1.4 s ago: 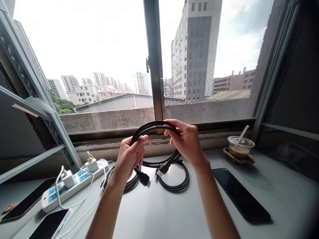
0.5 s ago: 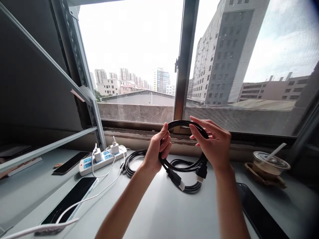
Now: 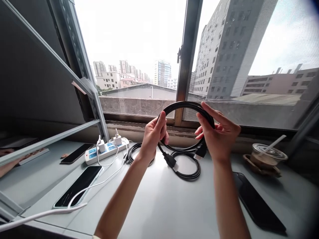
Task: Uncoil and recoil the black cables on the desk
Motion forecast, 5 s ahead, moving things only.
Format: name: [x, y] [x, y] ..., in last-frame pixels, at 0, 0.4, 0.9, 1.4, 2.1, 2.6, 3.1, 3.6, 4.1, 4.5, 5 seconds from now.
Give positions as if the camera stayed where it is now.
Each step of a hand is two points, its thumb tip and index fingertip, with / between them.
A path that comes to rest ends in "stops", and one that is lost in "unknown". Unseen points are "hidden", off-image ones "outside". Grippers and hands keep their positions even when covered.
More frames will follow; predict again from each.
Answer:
black HDMI cable: [185, 127] [200, 124] [188, 153] [186, 160] stops
black HDMI cable: [140, 153] [140, 153] [140, 153] [140, 153] [140, 153] [140, 153] [140, 153] [140, 153] [141, 152] [138, 146] [144, 128]
left hand: [167, 113]/[165, 128] [185, 132]/[182, 137] [177, 155]/[175, 163] [177, 151]/[173, 154] [170, 124]/[169, 135] [168, 127]/[167, 136] [161, 143]/[155, 148] [158, 151]/[153, 154] [144, 139]/[144, 142] [132, 124]/[132, 131] [132, 108]/[137, 114]
right hand: [200, 116]/[201, 103] [212, 113]/[215, 104] [192, 147]/[192, 145] [193, 149]/[193, 150] [221, 127]/[217, 125] [192, 123]/[190, 121] [187, 122]/[185, 120] [188, 122]/[187, 120] [185, 125]/[185, 123] [177, 150]/[176, 153] [156, 154]/[164, 160]

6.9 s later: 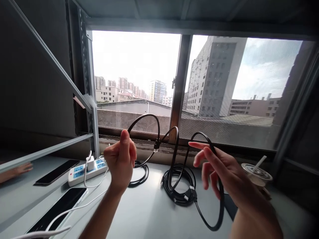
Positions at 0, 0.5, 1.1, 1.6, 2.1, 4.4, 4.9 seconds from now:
black HDMI cable: [175, 154] [173, 147] [181, 144] [181, 166] [178, 159] [177, 158] [188, 144]
left hand: [126, 133]/[134, 162] [138, 145]/[141, 172] [166, 147]/[169, 159] [165, 154]/[158, 147] [162, 142]/[152, 161] [183, 173]/[181, 178] [160, 139]/[159, 156]
right hand: [205, 149]/[190, 146] [177, 154]/[178, 152] [183, 141]/[179, 137] [188, 143]/[186, 133] [183, 144]/[185, 135] [179, 157]/[176, 151] [205, 137]/[213, 124]

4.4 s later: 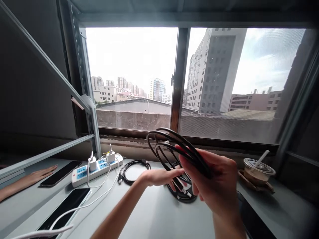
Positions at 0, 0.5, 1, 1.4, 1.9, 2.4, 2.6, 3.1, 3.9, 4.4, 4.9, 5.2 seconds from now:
black HDMI cable: [178, 157] [187, 142] [166, 144] [175, 152] [170, 154] [173, 153] [171, 153] [164, 151] [185, 157] [188, 168] [184, 173] [184, 175]
left hand: [185, 171]/[184, 176] [160, 138]/[160, 156] [124, 135]/[139, 162] [147, 140]/[136, 166] [146, 139]/[154, 160] [160, 137]/[164, 138] [156, 136]/[162, 134] [159, 145]/[154, 160] [172, 147]/[169, 163] [181, 165]/[176, 167] [172, 167]/[167, 164] [170, 168]/[168, 165]
right hand: [181, 156]/[177, 150] [207, 134]/[215, 120] [186, 137]/[197, 119] [198, 139]/[217, 125] [191, 136]/[194, 127] [188, 135]/[189, 129] [188, 136]/[189, 127] [183, 139]/[180, 128] [190, 139]/[191, 133] [186, 152]/[185, 149] [185, 161]/[183, 158] [184, 162]/[182, 159]

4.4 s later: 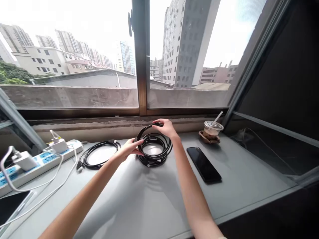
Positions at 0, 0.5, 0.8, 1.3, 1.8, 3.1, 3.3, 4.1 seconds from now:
black HDMI cable: [155, 141] [155, 145] [155, 146] [154, 148] [153, 148] [150, 152] stops
left hand: [148, 140]/[144, 142] [141, 143]/[137, 141] [140, 144]/[138, 141] [140, 145]/[139, 145] [139, 146]/[139, 145] [135, 146]/[135, 148] [134, 146]/[132, 147] [131, 153]/[132, 155]
right hand: [153, 126]/[152, 123] [155, 134]/[153, 132] [154, 135]/[152, 133] [156, 134]/[155, 134] [157, 135]/[156, 134] [167, 131]/[164, 131] [167, 132]/[165, 132] [166, 133]/[163, 134]

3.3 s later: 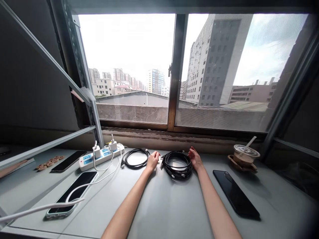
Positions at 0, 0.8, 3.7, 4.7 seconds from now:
black HDMI cable: [136, 159] [136, 159] [156, 143] [172, 121]
left hand: [162, 155]/[160, 156] [160, 160]/[161, 163] [167, 122]/[167, 116] [126, 115]/[128, 112]
right hand: [192, 148]/[190, 147] [191, 149]/[188, 149] [177, 178]/[178, 175] [223, 111]/[214, 117]

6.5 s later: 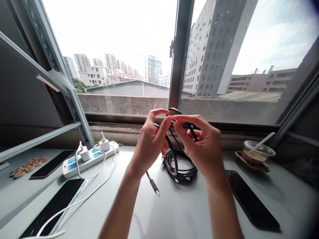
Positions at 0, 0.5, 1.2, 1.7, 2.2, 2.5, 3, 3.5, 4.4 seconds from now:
black HDMI cable: [174, 141] [167, 151] [175, 145] [174, 144] [179, 131] [156, 134] [154, 140] [177, 139] [179, 138]
left hand: [172, 117]/[170, 114] [174, 126]/[172, 112] [161, 119]/[163, 124] [157, 118]/[152, 131] [177, 127]/[178, 140] [153, 121]/[148, 130] [164, 127]/[158, 119] [172, 122]/[167, 119] [172, 114]/[167, 126]
right hand: [175, 127]/[174, 116] [176, 139]/[171, 125] [179, 136]/[169, 129] [179, 130]/[177, 129] [192, 122]/[183, 116] [167, 128]/[166, 128] [163, 131]/[162, 125] [182, 123]/[183, 130] [186, 121]/[181, 117]

